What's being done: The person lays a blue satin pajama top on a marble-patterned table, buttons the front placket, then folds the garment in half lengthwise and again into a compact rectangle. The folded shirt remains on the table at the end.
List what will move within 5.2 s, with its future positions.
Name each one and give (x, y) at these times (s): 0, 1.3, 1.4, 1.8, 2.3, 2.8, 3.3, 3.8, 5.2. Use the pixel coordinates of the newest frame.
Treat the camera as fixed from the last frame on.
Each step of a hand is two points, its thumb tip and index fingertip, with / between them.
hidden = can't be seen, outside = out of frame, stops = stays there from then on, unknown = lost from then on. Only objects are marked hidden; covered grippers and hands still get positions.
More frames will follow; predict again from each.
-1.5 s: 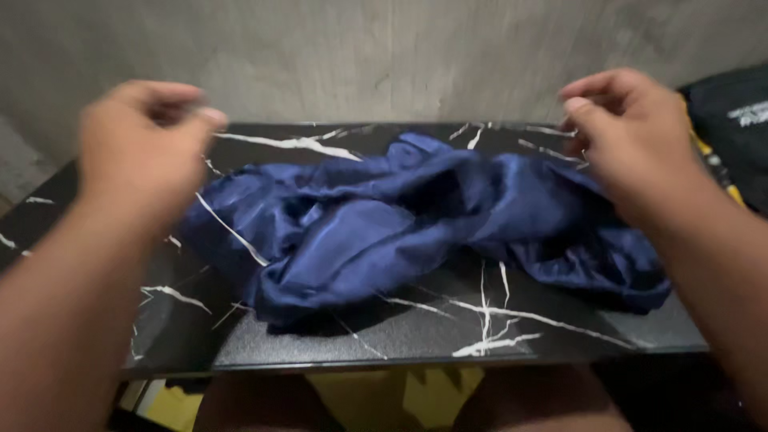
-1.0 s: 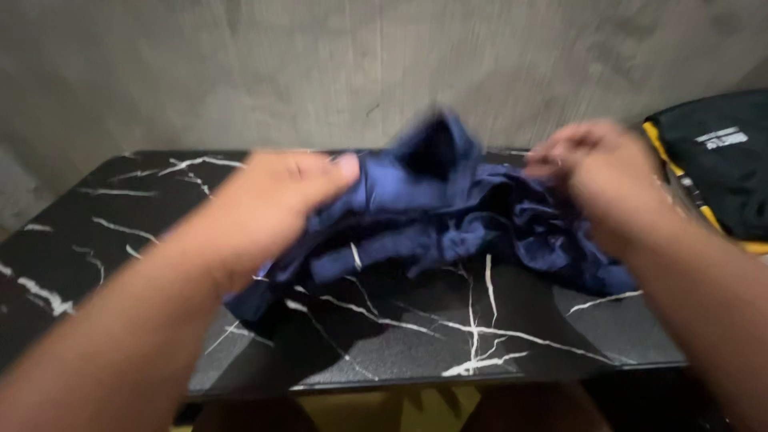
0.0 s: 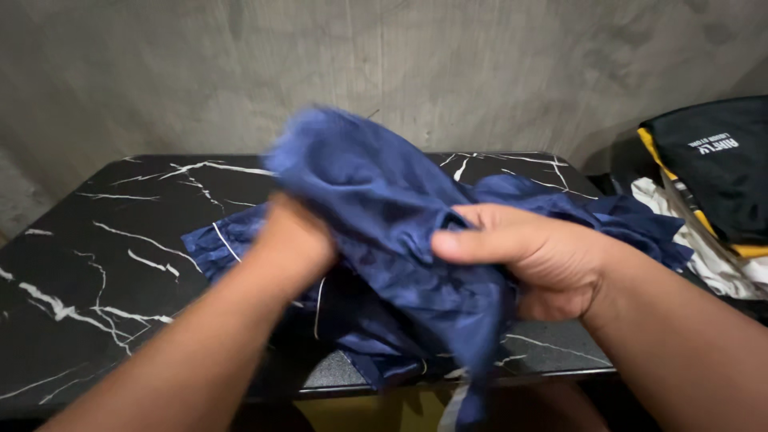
blue satin pajama top: (402, 246) (420, 232) (395, 207) (378, 207) (305, 174) (338, 230) (349, 233) (348, 237) (261, 242)
left hand: (371, 191)/(370, 152) (296, 225)/(280, 217) (229, 145)/(219, 131) (210, 164)/(186, 168) (91, 133)/(58, 97) (286, 246)/(267, 206) (303, 268)/(291, 221) (293, 192)/(294, 167) (187, 221)/(126, 191)
right hand: (438, 239)/(409, 247) (533, 261)/(523, 254) (575, 171)/(575, 172) (565, 143)/(579, 159) (511, 25)/(525, 12) (501, 228)/(504, 202) (580, 77)/(581, 59) (493, 195)/(495, 188) (413, 255)/(409, 219)

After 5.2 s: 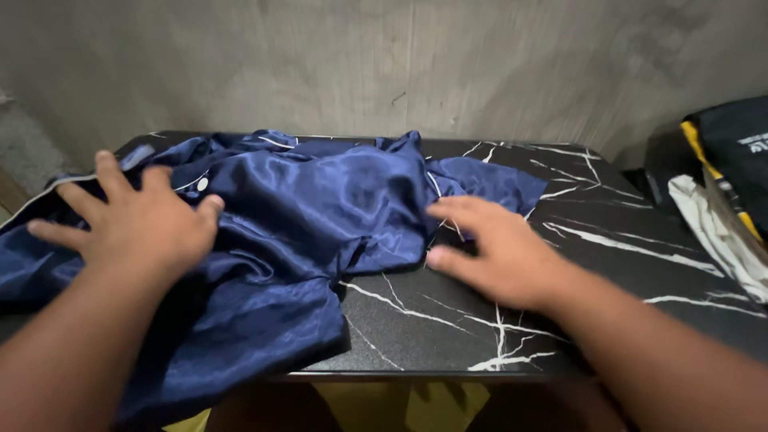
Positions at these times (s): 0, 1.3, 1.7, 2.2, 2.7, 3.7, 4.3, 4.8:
blue satin pajama top: (282, 228) (283, 218) (312, 222) (336, 229) (346, 232) (389, 239) (418, 223) (406, 218)
left hand: (211, 204)/(153, 172) (477, 186)/(465, 178) (485, 300)/(480, 289) (293, 202)/(281, 183) (326, 230)/(308, 194) (371, 146)/(360, 152) (404, 85)/(404, 71) (282, 156)/(263, 131)
right hand: (438, 250)/(435, 212) (448, 200)/(426, 183) (593, 110)/(554, 116) (708, 116)/(700, 115) (561, 226)/(578, 231) (518, 174)/(539, 162) (593, 201)/(576, 199) (549, 169)/(547, 147)

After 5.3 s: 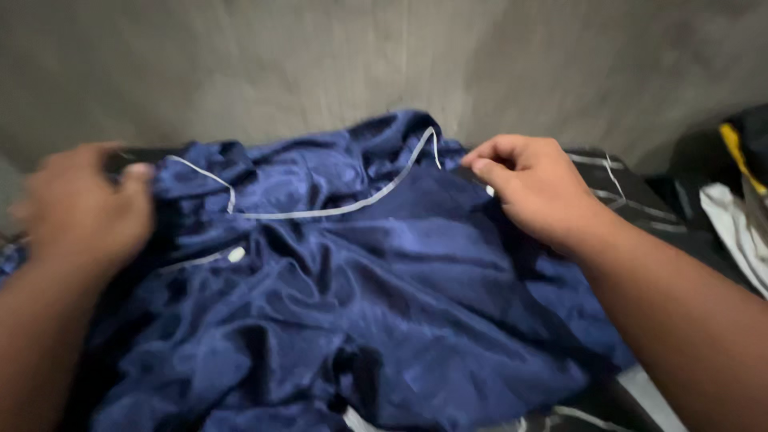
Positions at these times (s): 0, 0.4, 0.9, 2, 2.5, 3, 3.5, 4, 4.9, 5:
blue satin pajama top: (330, 264) (320, 263) (340, 261) (367, 273) (379, 276) (401, 282) stops
left hand: (144, 180)/(120, 162) (238, 199)/(215, 177) (257, 204)/(235, 178) outside/(397, 318) (459, 218)/(455, 196) (451, 196)/(444, 202) (460, 213)/(448, 214) (458, 211)/(448, 218) (467, 217)/(457, 226) (467, 216)/(457, 226)
right hand: (473, 163)/(463, 166) (435, 170)/(451, 130) (533, 192)/(553, 176) (539, 247)/(531, 209) (494, 247)/(508, 238) (506, 229)/(511, 230) (488, 231)/(500, 223) (482, 236)/(491, 224) (478, 242)/(492, 237) (477, 244)/(489, 237)

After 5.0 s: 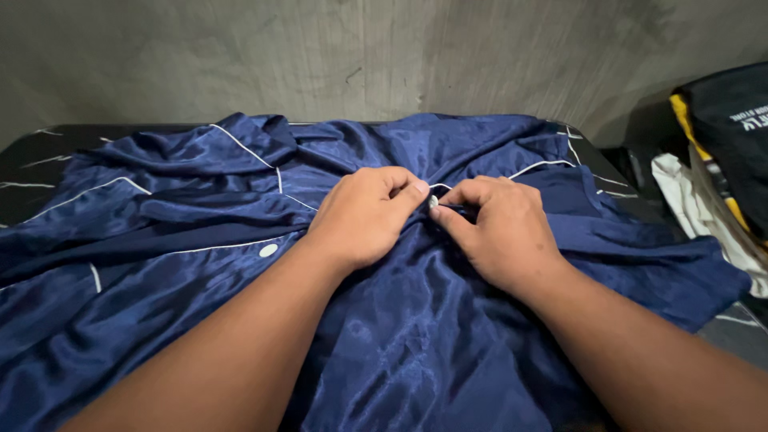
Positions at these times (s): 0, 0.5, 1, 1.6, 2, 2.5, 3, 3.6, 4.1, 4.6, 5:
left hand: (423, 186)/(416, 198) (401, 189)/(414, 192) (411, 189)/(422, 191) (416, 202)/(424, 198) (411, 175)/(415, 182) (422, 198)/(421, 193) stops
right hand: (435, 215)/(448, 208) (434, 212)/(443, 204) (436, 215)/(445, 207) (431, 219)/(442, 188) (432, 214)/(449, 208) (436, 210)/(449, 205) (435, 216)/(440, 200) (437, 207)/(450, 203) (437, 219)/(448, 203) (438, 212)/(445, 198) (436, 217)/(444, 208)

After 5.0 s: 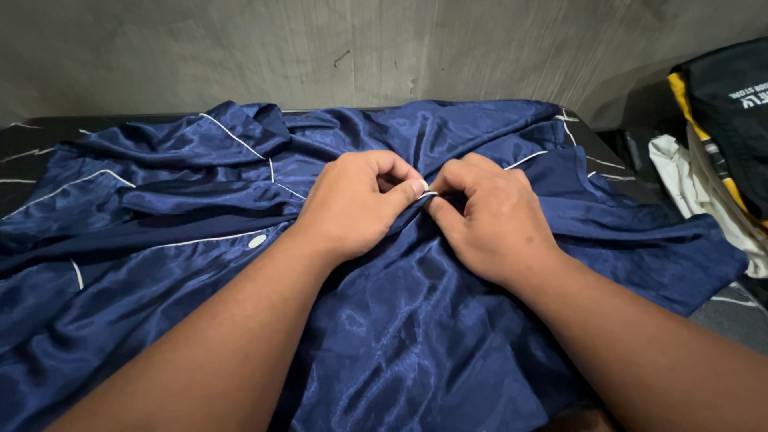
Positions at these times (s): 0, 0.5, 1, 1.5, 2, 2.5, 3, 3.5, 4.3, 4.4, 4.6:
blue satin pajama top: (349, 251) (349, 248) (350, 250) (348, 244) (322, 247) (281, 243) (295, 238) (309, 243) (307, 249) stops
left hand: (418, 189)/(413, 186) (418, 184)/(410, 186) (424, 198)/(420, 190) (389, 173)/(377, 149) (183, 197)/(122, 162) (163, 125)/(134, 100) (441, 198)/(448, 172) (436, 139)/(436, 139) (486, 149)/(475, 164) (485, 153)/(469, 166) (479, 130)/(470, 137)
right hand: (430, 204)/(438, 196) (429, 210)/(438, 200) (434, 206)/(439, 191) (498, 218)/(500, 208) (501, 225)/(502, 180) (488, 223)/(481, 205) (472, 257)/(478, 238) (467, 253)/(458, 234) (503, 189)/(512, 145) (507, 182)/(510, 164) (533, 157)/(531, 162)

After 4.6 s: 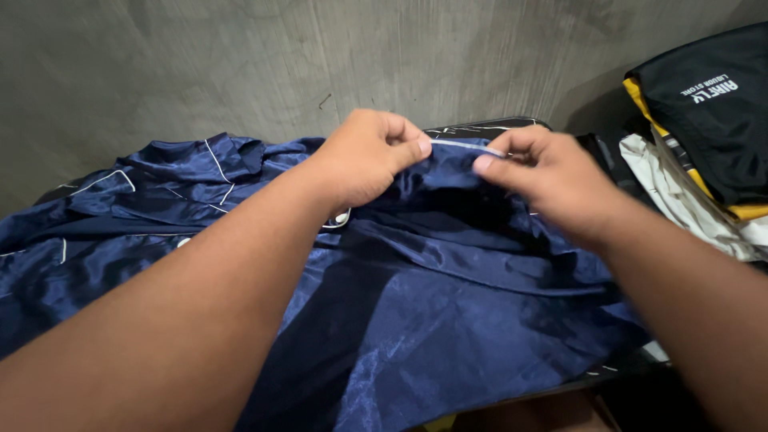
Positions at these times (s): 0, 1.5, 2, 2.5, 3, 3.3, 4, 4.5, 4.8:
left hand: (430, 147)/(427, 154) (392, 197)/(390, 169) (392, 198)/(391, 168) (390, 198)/(389, 166) (378, 180)/(371, 150) (355, 133)/(349, 108) (334, 125)/(328, 103) (386, 164)/(385, 142) (396, 185)/(394, 161)
right hand: (482, 165)/(485, 170) (439, 245)/(436, 240) (424, 241)/(430, 229) (439, 216)/(442, 214) (417, 255)/(420, 242) (423, 244)/(415, 215) (406, 279)/(399, 266) (414, 248)/(421, 238) (417, 242)/(421, 234)

